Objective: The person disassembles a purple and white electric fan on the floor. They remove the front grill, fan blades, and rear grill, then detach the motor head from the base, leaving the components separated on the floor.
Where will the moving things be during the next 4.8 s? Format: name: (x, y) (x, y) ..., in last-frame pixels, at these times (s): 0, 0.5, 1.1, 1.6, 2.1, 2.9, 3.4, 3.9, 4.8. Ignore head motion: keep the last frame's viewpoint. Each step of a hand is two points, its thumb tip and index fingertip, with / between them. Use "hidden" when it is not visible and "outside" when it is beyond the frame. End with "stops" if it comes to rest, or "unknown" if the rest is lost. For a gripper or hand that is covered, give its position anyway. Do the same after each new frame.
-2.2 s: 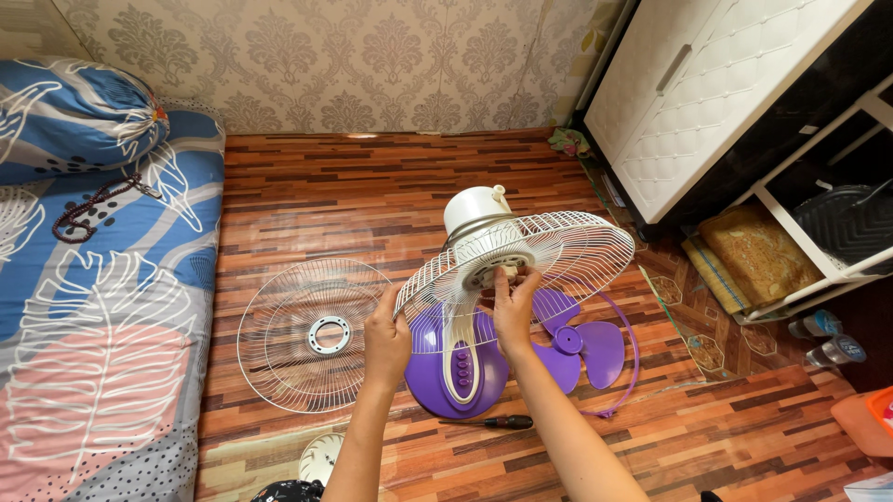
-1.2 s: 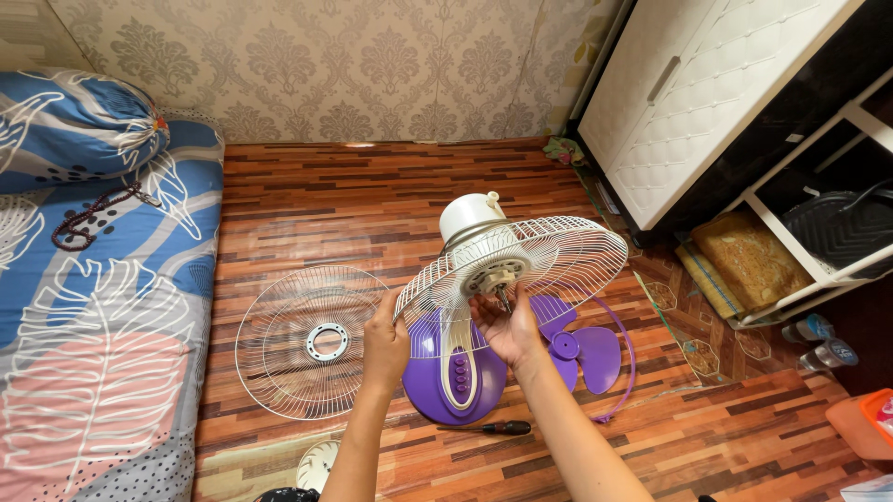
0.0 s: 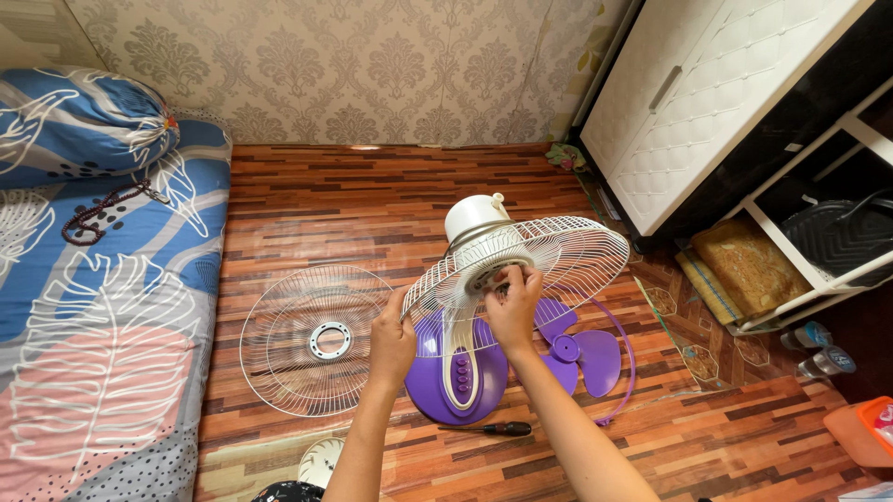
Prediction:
right hand: (486, 290)/(498, 278) (521, 277)/(493, 281) (485, 289)/(513, 273) (475, 312)/(486, 287) (519, 292)/(496, 294) (507, 287)/(510, 280) (481, 307)/(491, 284) (522, 286)/(509, 288) (498, 297)/(504, 279)

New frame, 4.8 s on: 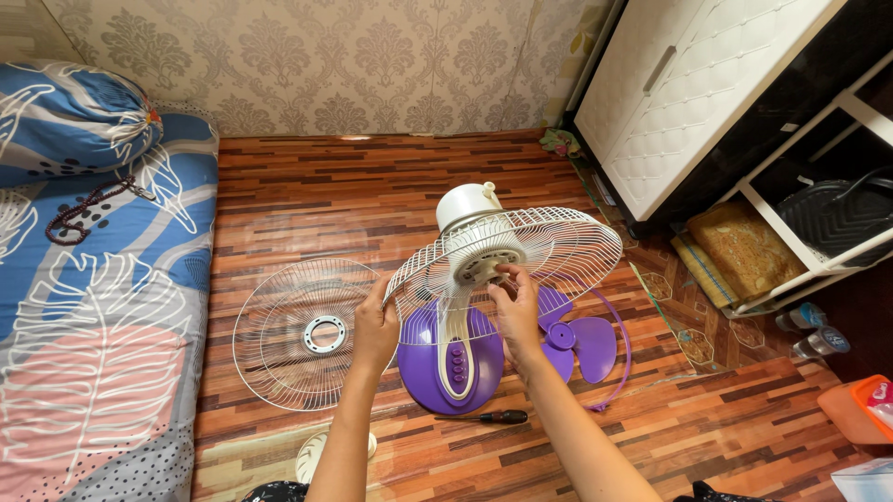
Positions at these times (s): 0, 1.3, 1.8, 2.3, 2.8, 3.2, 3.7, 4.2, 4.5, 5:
white plastic lock nut: (498, 276) (494, 278) (493, 277) (496, 279) (503, 300) (511, 333) (464, 420) (432, 429) (413, 435) (401, 434)
white wire rear fan grill: (501, 259) (503, 260) (502, 260) (503, 260) (502, 263) (504, 258) (505, 255) (513, 247) stops
left hand: (390, 301)/(400, 275) (392, 300)/(401, 275) (390, 303)/(401, 273) (392, 300)/(403, 273) (390, 300)/(401, 274) (398, 307)/(394, 285) (392, 332)/(390, 302) (395, 325)/(398, 302) (395, 328)/(402, 300) (397, 324)/(406, 297)
right hand: (491, 285)/(497, 266) (514, 264)/(481, 267) (488, 274)/(505, 266) (482, 297)/(494, 272) (490, 307)/(509, 288) (496, 338)/(518, 321) (461, 421)/(465, 414) (436, 437)/(444, 422) (423, 444)/(424, 428) (399, 416)/(403, 410)

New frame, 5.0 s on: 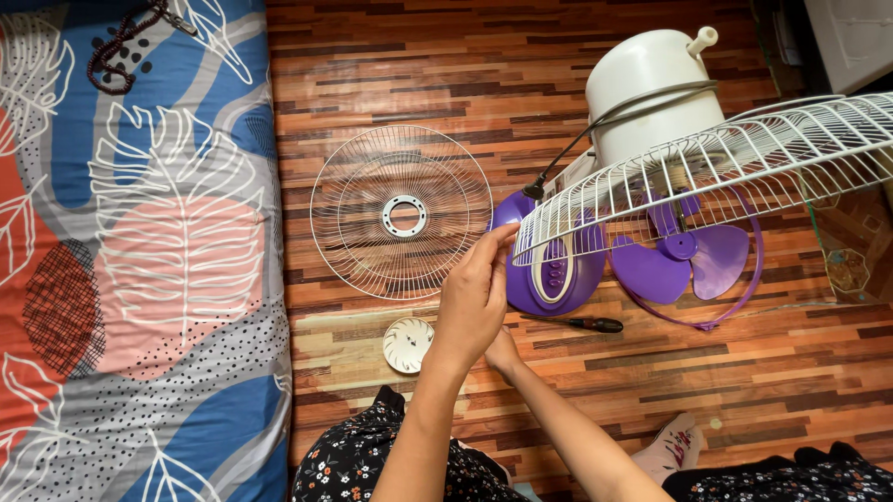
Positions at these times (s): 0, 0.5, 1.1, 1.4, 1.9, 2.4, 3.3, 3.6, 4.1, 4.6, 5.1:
white wire rear fan grill: (705, 170) (738, 171) (657, 176) (649, 176) (642, 186) (643, 183) (641, 226) (621, 245) (564, 278) (600, 309) (640, 295)
left hand: (499, 261)/(514, 226) (504, 266)/(519, 219) (488, 242)/(482, 209) (481, 233)/(471, 202) (478, 229)/(469, 196) (474, 229)/(467, 198) (461, 257)/(454, 219) (445, 272)/(438, 236) (403, 297)/(400, 264) (485, 310)/(478, 283) (521, 308)/(529, 285)
right hand: (470, 325)/(473, 315) (502, 335)/(510, 312) (753, 205)/(795, 186) (765, 190)/(754, 182) (749, 206)/(738, 200) (771, 205)/(758, 198) (766, 252)/(750, 244) (751, 272)/(737, 257) (667, 296)/(658, 284) (655, 330)/(643, 323) (672, 367)/(661, 356)

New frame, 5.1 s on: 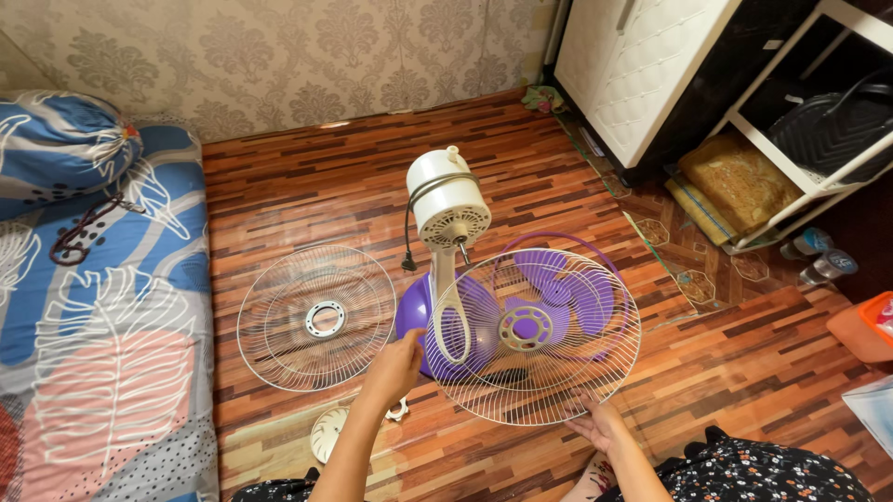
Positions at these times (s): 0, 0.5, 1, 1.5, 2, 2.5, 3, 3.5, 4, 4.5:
white wire rear fan grill: (530, 332) (566, 298) (541, 242) (508, 220) (484, 203) (469, 202) stops
grey power cord with plug: (434, 183) (434, 183) (434, 183) (434, 183) (434, 183) (434, 183) (434, 183) (432, 195) (428, 192) (453, 193)
left hand: (419, 350)/(424, 332) (433, 335)/(439, 324) (416, 271)/(419, 248) (417, 260)/(419, 235) (415, 261)/(418, 231) (415, 260)/(419, 230) (410, 256)/(414, 230) (409, 264)/(414, 235) (401, 265)/(406, 242) (397, 268)/(402, 247)
right hand: (582, 392)/(575, 387) (589, 374)/(582, 374) (559, 302)/(554, 305) (523, 262)/(517, 266) (491, 249)/(490, 255) (480, 251)/(474, 255) (497, 252)/(491, 255) (418, 281)/(421, 243) (411, 260)/(411, 229) (452, 240)/(454, 226)

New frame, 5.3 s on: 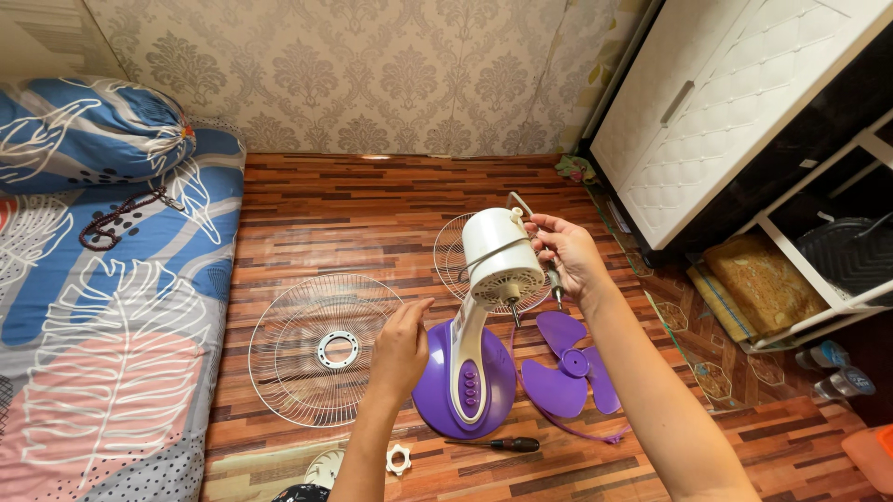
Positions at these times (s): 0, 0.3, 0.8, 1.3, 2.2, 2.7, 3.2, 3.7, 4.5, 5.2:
grey power cord with plug: (532, 223) (483, 225) (442, 289) (512, 421) (536, 412) (531, 449) (532, 455) (558, 424) (540, 415) (575, 408)
left hand: (419, 325)/(430, 300) (419, 325)/(428, 300) (428, 320)/(418, 280) (423, 320)/(424, 315) (470, 404)/(472, 404) (453, 446)/(456, 441) (447, 448)/(451, 441) (490, 448)/(494, 426) (489, 324)/(459, 304) (483, 306)/(480, 305)
right hand: (540, 228)/(533, 218) (494, 231)/(485, 222) (466, 335)/(450, 327) (575, 320)/(567, 308) (607, 413)/(600, 415) (595, 405)/(580, 397) (593, 427)/(586, 408) (596, 423)/(593, 398) (516, 436)/(518, 422) (557, 399)/(557, 391)

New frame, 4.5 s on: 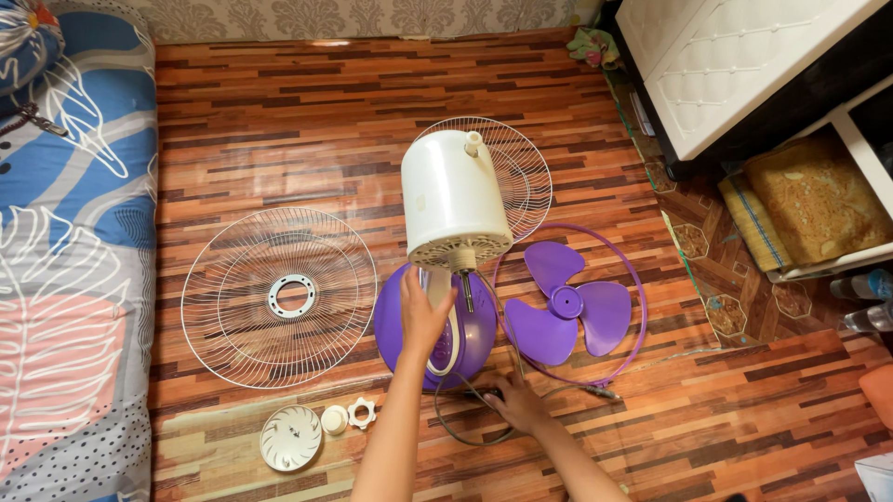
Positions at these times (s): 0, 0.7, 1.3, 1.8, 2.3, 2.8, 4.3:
purple and white fan body: (440, 290) (438, 290) (442, 296) (446, 311) (449, 307) (442, 289) (421, 291)
grey power cord with plug: (502, 418) (548, 404) (582, 410) stops
left hand: (453, 288)/(416, 264) (452, 257)/(448, 256) (459, 264)/(455, 262) (465, 283)/(458, 277) (460, 258)/(447, 244) (435, 242)/(418, 224) (410, 271)/(398, 267)
right hand: (488, 399)/(492, 382) (537, 357)/(537, 347) (520, 417)/(506, 396) (483, 416)/(497, 369) (512, 374)/(505, 375) (517, 366)/(509, 362) (504, 322)/(492, 320)

